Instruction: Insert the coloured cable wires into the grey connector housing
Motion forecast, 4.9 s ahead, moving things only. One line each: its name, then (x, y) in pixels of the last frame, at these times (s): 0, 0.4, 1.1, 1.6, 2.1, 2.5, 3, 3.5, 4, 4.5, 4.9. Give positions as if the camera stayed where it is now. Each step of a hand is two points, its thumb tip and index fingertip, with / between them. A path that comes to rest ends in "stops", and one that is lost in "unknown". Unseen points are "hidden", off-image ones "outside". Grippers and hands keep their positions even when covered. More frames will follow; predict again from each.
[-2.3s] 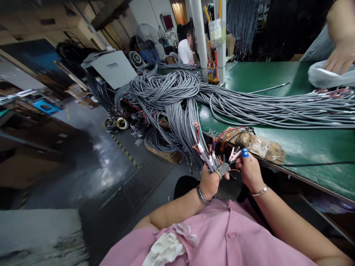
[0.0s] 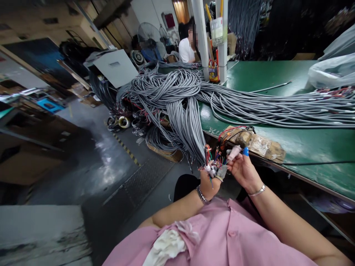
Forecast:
bunch of grey cables with coloured wire ends: (212, 169) (207, 168) (215, 163) (210, 169) (208, 171) (203, 172) (210, 168) (206, 170) (203, 174) (202, 174) (199, 180)
left hand: (229, 167)/(225, 169) (226, 164)/(220, 169) (229, 164)/(225, 170) (226, 166)/(221, 171) (230, 169)/(229, 172) (227, 173)/(229, 171) (234, 168)/(235, 166) (231, 170)/(231, 168) (228, 173)/(228, 169) (227, 173)/(229, 170) (228, 179)/(229, 176)
right hand: (246, 148)/(232, 153) (241, 150)/(232, 156) (240, 146)/(233, 150) (243, 152)/(232, 157) (229, 166)/(230, 169) (236, 157)/(232, 160) (240, 147)/(232, 152) (246, 149)/(233, 154) (232, 169)/(232, 172) (233, 175)/(234, 178) (234, 161)/(234, 166)

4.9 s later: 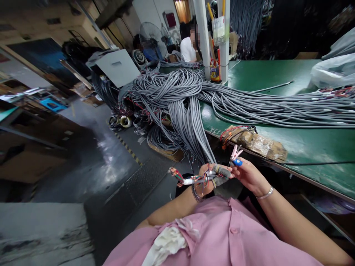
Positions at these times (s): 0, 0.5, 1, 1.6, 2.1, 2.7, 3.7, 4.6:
bunch of grey cables with coloured wire ends: (201, 179) (200, 165) (202, 166) (202, 169) (214, 169) (185, 177) (203, 160) (194, 159)
left hand: (230, 178)/(231, 175) (229, 170)/(229, 166) (230, 171)/(231, 169) (225, 176)/(226, 163) (226, 180)/(226, 164) (201, 181)/(210, 174) (217, 161)/(224, 161) (210, 159)/(216, 158)
right hand: (236, 160)/(235, 165) (244, 148)/(233, 155) (246, 146)/(232, 152) (248, 156)/(241, 159) (229, 181)/(226, 171) (237, 184)/(235, 176) (230, 174)/(228, 175) (219, 182)/(214, 181)

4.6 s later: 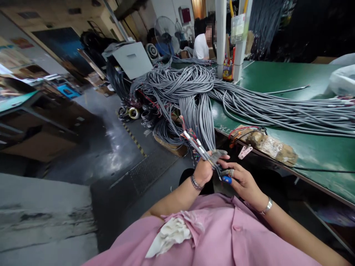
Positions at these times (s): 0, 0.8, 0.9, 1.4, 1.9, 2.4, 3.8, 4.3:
bunch of grey cables with coloured wire ends: (204, 154) (223, 168) (222, 166) (213, 158) (217, 157) (217, 158) (224, 152) (226, 152)
left hand: (220, 155)/(225, 155) (236, 180)/(230, 178) (236, 174)/(230, 176) (229, 162)/(227, 168) (232, 165)/(229, 171) (232, 165)/(228, 173) (240, 164)/(232, 171) (241, 163)/(232, 170)
right hand: (227, 178)/(222, 176) (234, 169)/(235, 170) (235, 167)/(236, 169) (234, 169)/(232, 169) (234, 165)/(234, 166) (232, 164)/(233, 166) (250, 149)/(244, 149) (253, 148)/(244, 151)

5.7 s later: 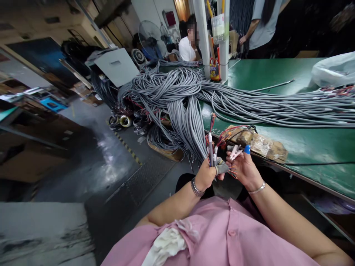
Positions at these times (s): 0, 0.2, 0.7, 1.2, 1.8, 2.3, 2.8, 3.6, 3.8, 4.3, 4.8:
bunch of grey cables with coloured wire ends: (213, 157) (209, 160) (211, 162) (212, 161) (212, 163) (207, 163) (212, 159) (208, 161) (210, 160) (208, 162) (206, 161)

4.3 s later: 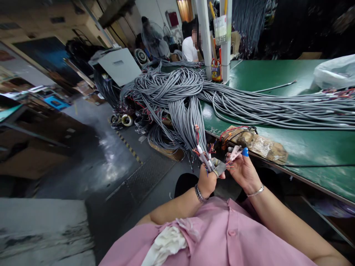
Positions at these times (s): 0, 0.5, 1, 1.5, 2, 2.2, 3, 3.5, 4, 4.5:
bunch of grey cables with coloured wire ends: (207, 163) (206, 161) (207, 159) (206, 159) (209, 159) (210, 160) (205, 168) (215, 169) (211, 168) (208, 167)
left hand: (226, 164)/(223, 174) (224, 163)/(223, 173) (224, 159)/(223, 171) (224, 160)/(223, 170) (225, 161)/(224, 171) (226, 161)/(225, 171) (223, 167)/(221, 177) (229, 176)/(225, 184) (228, 172)/(224, 181) (228, 168)/(223, 181)
right hand: (245, 148)/(234, 150) (244, 147)/(233, 150) (243, 149)/(234, 150) (242, 150)/(234, 150) (239, 147)/(234, 149) (240, 148)/(233, 150) (237, 162)/(228, 165) (226, 167)/(226, 173) (228, 166)/(227, 169) (230, 163)/(230, 168)

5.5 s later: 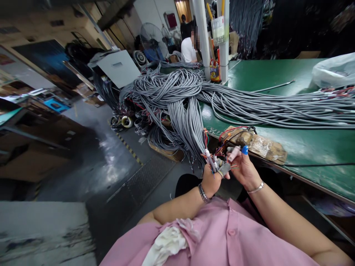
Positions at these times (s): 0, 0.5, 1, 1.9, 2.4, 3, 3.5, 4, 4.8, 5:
bunch of grey cables with coloured wire ends: (212, 163) (217, 171) (214, 164) (204, 164) (209, 165) (204, 166) (202, 166) (208, 161) stops
left hand: (231, 164)/(228, 176) (231, 177)/(227, 184) (229, 170)/(228, 178) (222, 166)/(224, 176) (226, 170)/(225, 179) (223, 167)/(224, 175) (222, 165)/(222, 175) (225, 163)/(228, 175) stops
right hand: (244, 147)/(231, 152) (228, 171)/(226, 171) (231, 172)/(230, 169) (226, 167)/(227, 169) (224, 166)/(224, 169) (228, 168)/(226, 168) (232, 166)/(231, 172) (241, 151)/(232, 158) (242, 148)/(232, 153) (242, 146)/(232, 150)

